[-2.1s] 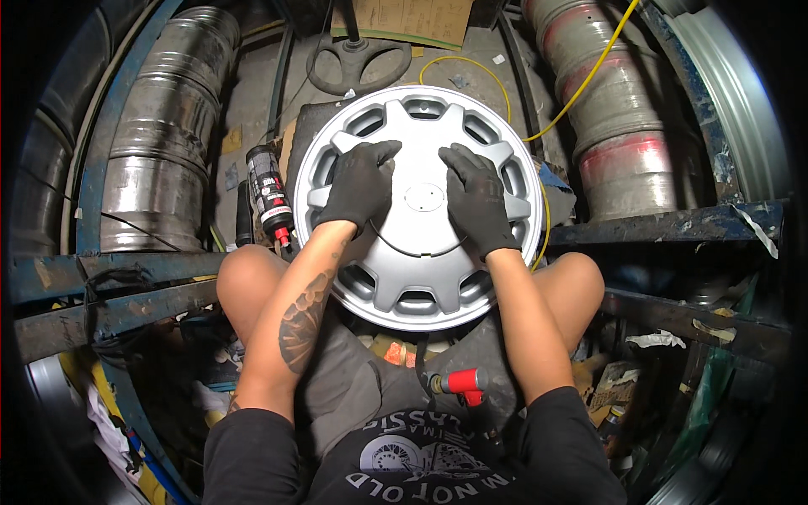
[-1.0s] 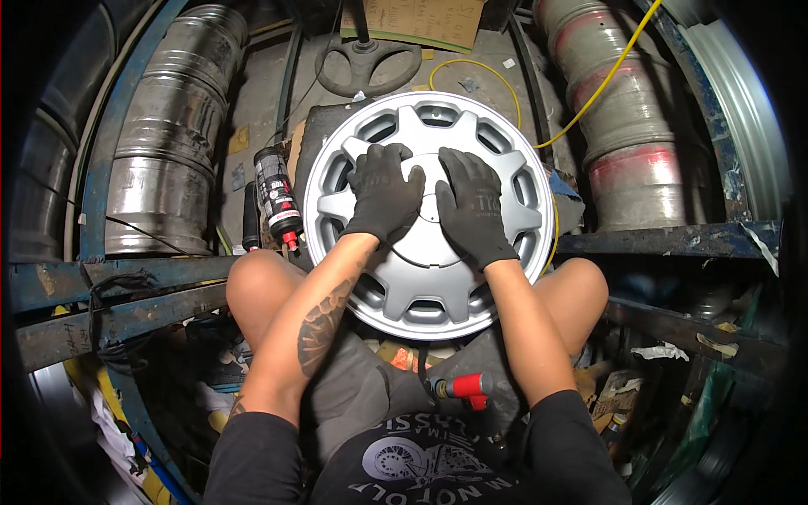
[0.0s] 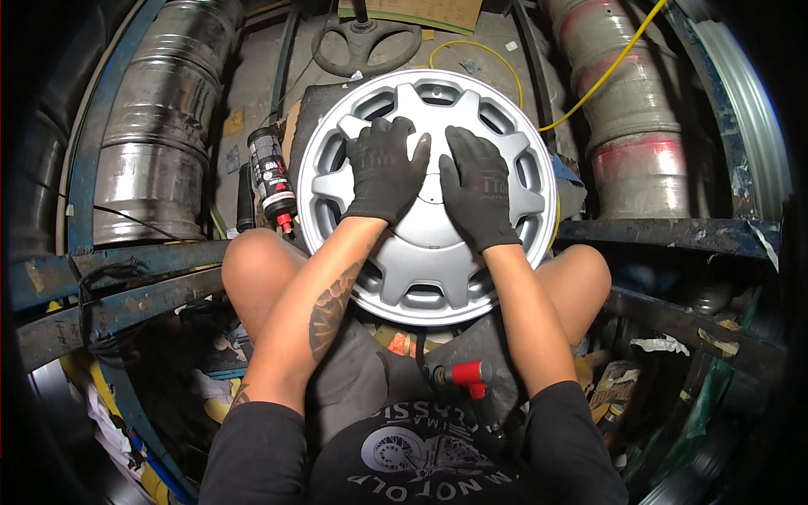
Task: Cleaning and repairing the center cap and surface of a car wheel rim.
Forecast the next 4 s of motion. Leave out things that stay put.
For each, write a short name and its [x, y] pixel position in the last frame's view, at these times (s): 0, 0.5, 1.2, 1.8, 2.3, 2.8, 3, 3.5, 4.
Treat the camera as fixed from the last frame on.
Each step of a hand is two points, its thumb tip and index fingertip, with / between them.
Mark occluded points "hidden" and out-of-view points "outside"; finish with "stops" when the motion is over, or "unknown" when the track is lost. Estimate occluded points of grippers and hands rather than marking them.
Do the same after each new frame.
left hand: [425, 142]/[407, 133] [418, 151]/[406, 145] [425, 184]/[409, 144] [429, 187]/[418, 145] [427, 185]/[422, 145] [390, 174]/[351, 130] [395, 203]/[345, 163] [469, 246]/[474, 203] [470, 251]/[467, 206]
right hand: [443, 161]/[449, 131] [442, 166]/[448, 138] [440, 174]/[448, 141] [439, 175]/[448, 143] [440, 176]/[450, 142] [459, 167]/[446, 141] [463, 168]/[449, 139] [471, 148]/[456, 135] [454, 138]/[452, 109]

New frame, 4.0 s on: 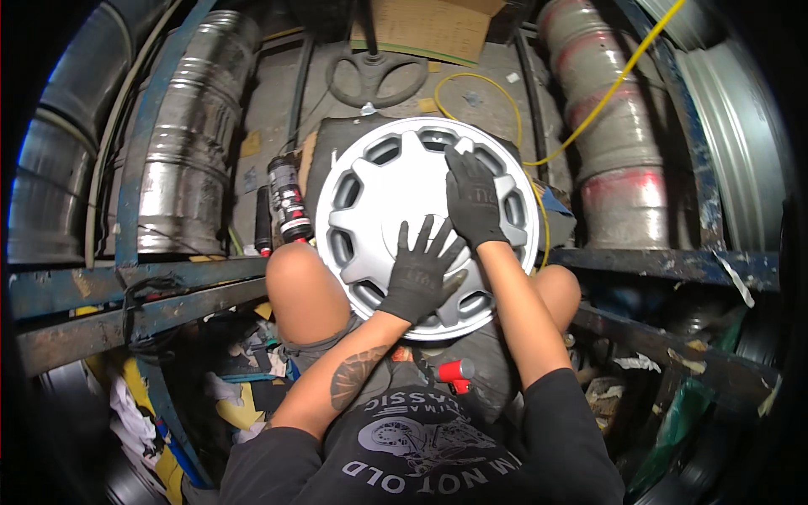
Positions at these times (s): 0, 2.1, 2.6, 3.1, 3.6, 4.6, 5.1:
left hand: [463, 276]/[461, 237] [438, 258]/[446, 227] [472, 260]/[472, 219] [381, 213]/[363, 182] [409, 278]/[376, 209] [405, 287]/[373, 219] [371, 221]/[371, 192]
right hand: [452, 177]/[450, 150] [419, 213]/[426, 175] [472, 254]/[484, 220] [469, 241]/[472, 206] [441, 281]/[465, 212] [438, 284]/[478, 226] [459, 241]/[473, 203]

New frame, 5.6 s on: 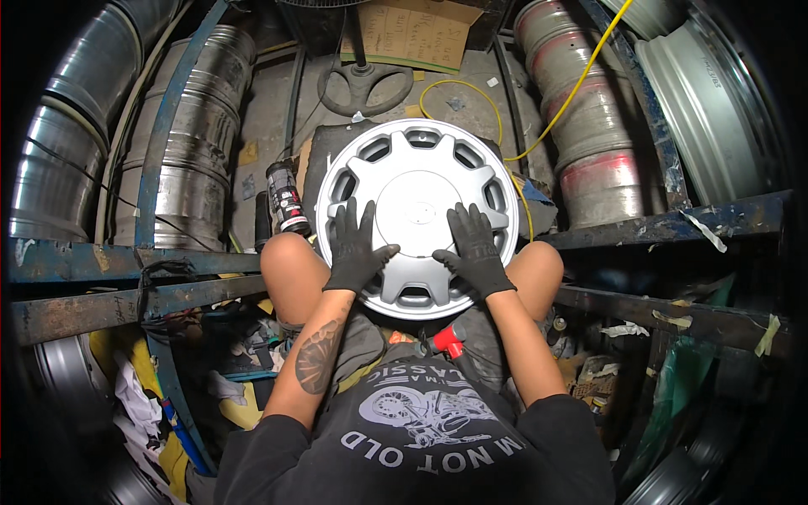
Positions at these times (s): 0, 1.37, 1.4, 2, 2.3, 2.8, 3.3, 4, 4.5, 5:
left hand: [393, 248]/[370, 203] [404, 246]/[356, 215] [402, 247]/[354, 213] [396, 245]/[351, 207] [374, 220]/[352, 195] [388, 251]/[363, 220] [405, 221]/[392, 184] [399, 235]/[388, 199] [399, 278]/[385, 242] [401, 276]/[386, 239]
right hand: [436, 256]/[452, 212] [435, 261]/[470, 214] [435, 260]/[470, 214] [437, 234]/[467, 192] [410, 208]/[427, 173] [451, 266]/[449, 229] [437, 285]/[447, 249] [429, 276]/[432, 241] [408, 258]/[392, 227] [423, 277]/[410, 245]

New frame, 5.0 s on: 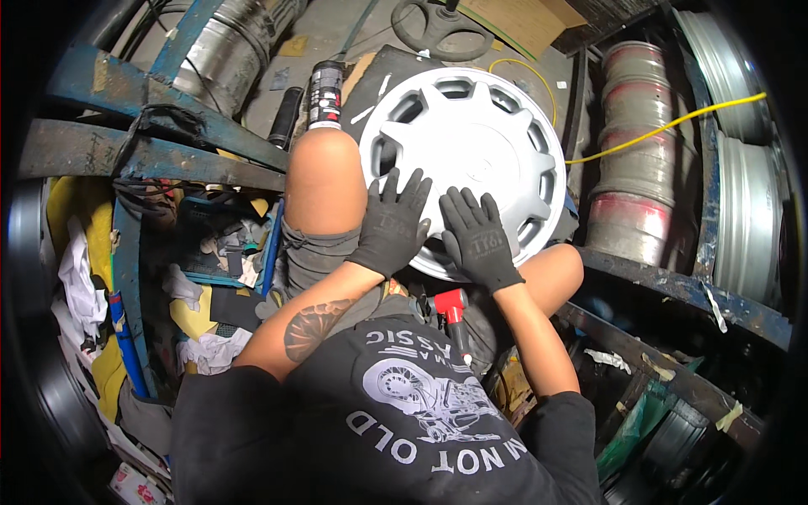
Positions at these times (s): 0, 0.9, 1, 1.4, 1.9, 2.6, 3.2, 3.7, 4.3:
small yellow and grey sandpaper piece: hidden hidden hidden hidden hidden hidden hidden [235, 264] [278, 275]
left hand: [425, 224]/[427, 181] [404, 254]/[403, 224] [347, 250]/[339, 214] [272, 300]/[272, 297] [227, 267]/[227, 263] [255, 283]/[261, 289] [318, 370]/[319, 371] [227, 251]/[234, 260] [295, 284]/[291, 301]

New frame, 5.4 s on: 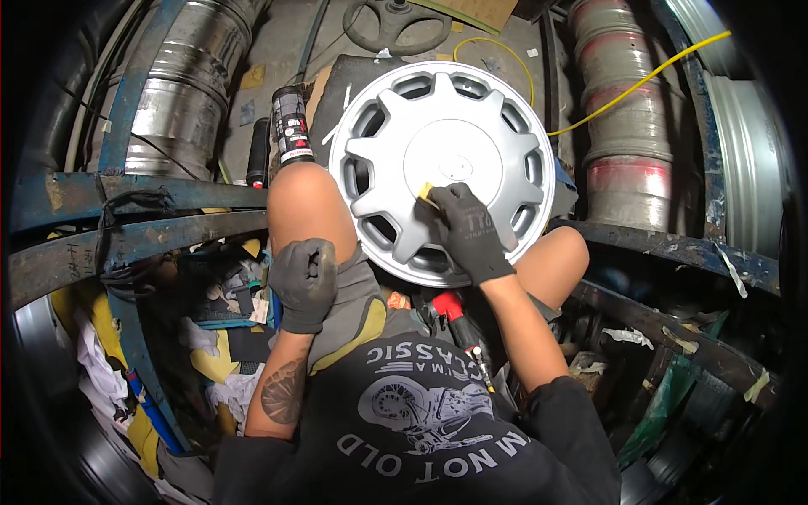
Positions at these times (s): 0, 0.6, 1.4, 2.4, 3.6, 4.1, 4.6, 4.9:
small yellow and grey sandpaper piece: [429, 194] [423, 203] [432, 206] hidden hidden [466, 186] [460, 212] [457, 210]
left hand: [324, 251]/[322, 250] [318, 252]/[318, 253] [349, 262]/[347, 259] [425, 178]/[422, 128] [462, 178]/[472, 142] [418, 152]/[418, 118] stops
right hand: [432, 214]/[433, 198] [441, 210]/[431, 182] [441, 223]/[435, 192] [471, 302]/[476, 282] [485, 263]/[483, 250] [470, 203]/[475, 178] [453, 225]/[462, 199] [453, 223]/[466, 200]

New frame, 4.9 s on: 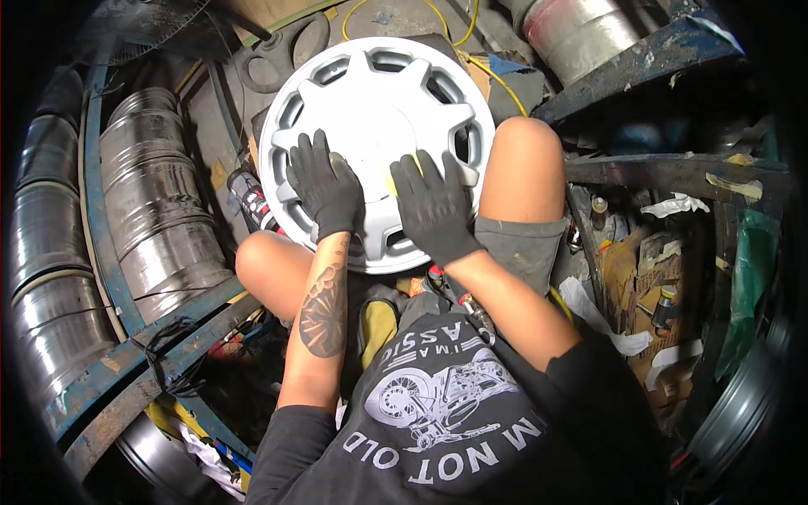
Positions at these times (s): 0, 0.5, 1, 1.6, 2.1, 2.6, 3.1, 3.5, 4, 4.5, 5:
small yellow and grey sandpaper piece: [398, 179] [404, 138] [423, 140] [397, 159] [399, 140] [394, 181] [403, 165] [381, 190] [456, 150] stops
red and black pneumatic sander: [437, 271] [437, 271] [465, 311] hidden hidden hidden hidden hidden hidden hidden hidden
left hand: [336, 159]/[318, 131] [371, 205]/[358, 180] [469, 302]/[465, 302] [348, 174]/[328, 150] [349, 174]/[327, 146] [348, 177]/[328, 150] [350, 175]/[328, 147] [371, 194]/[353, 154] [434, 171]/[419, 126] [384, 200]/[343, 174] [400, 203]/[359, 178]
right hand: [404, 193]/[399, 165] [410, 150]/[404, 131] [435, 153]/[431, 151] [403, 192]/[381, 170] [398, 173]/[386, 155] [396, 207]/[390, 193] [395, 194]/[392, 184] [403, 210]/[381, 188] [467, 142]/[473, 109] [468, 148]/[468, 131] [444, 152]/[456, 145]

